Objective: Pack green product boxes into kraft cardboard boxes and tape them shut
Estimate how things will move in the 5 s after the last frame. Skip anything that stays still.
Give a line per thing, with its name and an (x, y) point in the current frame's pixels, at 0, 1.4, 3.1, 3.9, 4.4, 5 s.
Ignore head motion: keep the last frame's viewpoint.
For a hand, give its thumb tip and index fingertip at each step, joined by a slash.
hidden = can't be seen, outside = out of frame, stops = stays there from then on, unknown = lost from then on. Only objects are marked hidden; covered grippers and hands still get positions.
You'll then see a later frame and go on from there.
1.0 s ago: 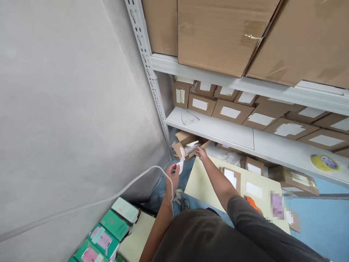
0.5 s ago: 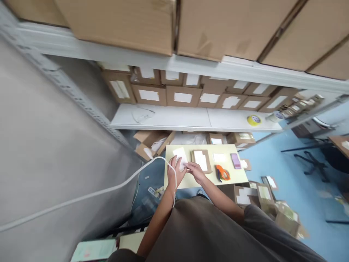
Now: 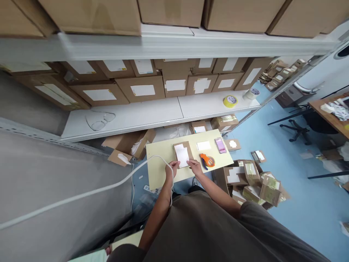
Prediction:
white shipping label: (182, 155) (186, 155) (194, 143) (313, 207) (291, 175) (281, 168)
small taped kraft box: (184, 154) (185, 153) (193, 144) (318, 210) (293, 178) (284, 171)
left hand: (180, 161)/(180, 163) (186, 160)/(183, 161) (186, 154)/(185, 148) (303, 205)/(297, 200) (284, 176)/(279, 171) unknown
right hand: (186, 161)/(187, 163) (191, 160)/(193, 159) (196, 158)/(198, 150) unknown

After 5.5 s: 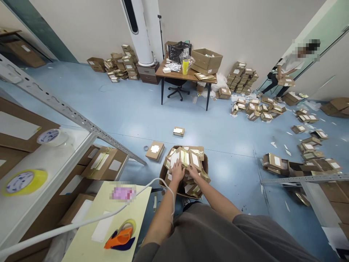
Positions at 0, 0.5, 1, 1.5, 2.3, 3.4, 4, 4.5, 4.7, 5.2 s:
small taped kraft box: (182, 159) (181, 157) (179, 154) (168, 136) stops
orange and blue tape dispenser: (121, 237) (121, 237) (121, 237) (121, 237) (121, 237) hidden outside outside outside outside
left hand: (184, 168)/(181, 159) (181, 165)/(178, 158) (180, 166)/(177, 157) (167, 175)/(165, 166) outside outside outside outside outside outside
right hand: (186, 167)/(186, 164) (186, 170)/(186, 163) (190, 172)/(189, 165) (178, 175)/(177, 167) (110, 236)/(105, 224) unknown

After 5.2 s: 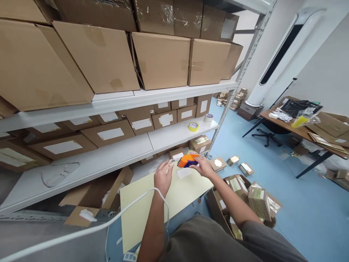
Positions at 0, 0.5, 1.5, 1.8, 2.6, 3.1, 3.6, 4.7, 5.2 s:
orange and blue tape dispenser: (189, 160) (169, 139) (171, 135) stops
left hand: (172, 165)/(172, 161) (158, 169)/(142, 164) (160, 172)/(160, 172) (171, 172)/(170, 165) (180, 171)/(180, 171) (190, 166)/(189, 168) (188, 167)/(188, 168) outside outside
right hand: (189, 166)/(190, 162) (170, 142)/(170, 139) (187, 146)/(185, 139) (201, 163)/(200, 157) (205, 160)/(206, 155) (200, 162)/(202, 159) (202, 161)/(201, 157) (148, 230)/(141, 222) outside

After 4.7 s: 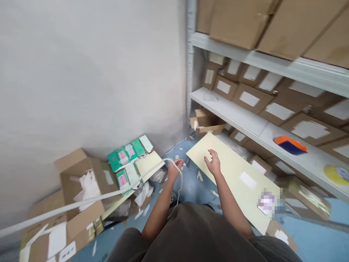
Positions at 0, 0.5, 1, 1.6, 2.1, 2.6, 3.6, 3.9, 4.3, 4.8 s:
green product box: (133, 175) (133, 175) (134, 174) (181, 164) (220, 156) (229, 158) (227, 164) stops
left hand: (183, 160)/(183, 162) (132, 181)/(134, 181) (137, 181)/(136, 179) unknown
right hand: (205, 157)/(207, 150) (146, 170)/(143, 165) (137, 179)/(138, 175) unknown

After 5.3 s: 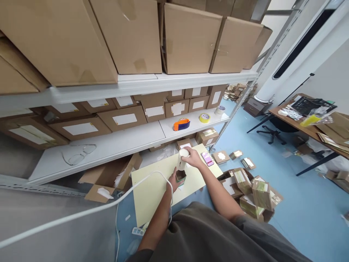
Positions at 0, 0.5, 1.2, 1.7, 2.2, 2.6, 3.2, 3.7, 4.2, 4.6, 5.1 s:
green product box: (181, 177) (181, 176) (179, 169) (179, 169) (179, 169) (179, 169) (179, 169) (179, 169) (179, 169) (175, 162) (177, 168)
white cylindrical bottle: (183, 159) (181, 150) (175, 145) (177, 142) (176, 140) (180, 139) (180, 141) (182, 141) (181, 150) (183, 157) (185, 156)
left hand: (183, 181)/(178, 169) (180, 176)/(171, 161) (176, 141)/(168, 132) (177, 133)/(164, 122) (175, 131)/(163, 121) (178, 129)/(165, 119) (181, 127)/(167, 118) (184, 130)/(169, 119) (185, 146)/(172, 133) (179, 160)/(173, 153) unknown
right hand: (182, 158)/(181, 150) (179, 144)/(177, 137) (179, 156)/(176, 139) (177, 156)/(182, 133) (177, 156)/(180, 134) (178, 155)/(184, 132) (182, 154)/(185, 132) (182, 155)/(187, 132) (183, 148)/(185, 133) (179, 151)/(180, 143) (184, 152)/(186, 148)

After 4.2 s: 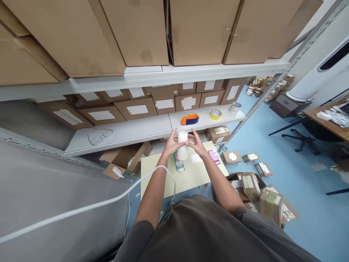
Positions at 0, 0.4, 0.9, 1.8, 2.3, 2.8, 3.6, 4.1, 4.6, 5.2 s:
green product box: (179, 163) (178, 155) (179, 161) (181, 170) (182, 170) (184, 169) (147, 164) stops
white cylindrical bottle: (182, 146) (185, 152) (188, 152) (182, 162) (183, 169) hidden hidden hidden hidden hidden
left hand: (187, 142)/(177, 127) (182, 155)/(178, 146) unknown
right hand: (184, 144)/(190, 128) (182, 146)/(185, 137) (187, 148)/(191, 143) (180, 161)/(182, 154) (184, 170)/(185, 163) (187, 168)/(188, 169) (148, 161)/(151, 161) (148, 163)/(150, 164) stops

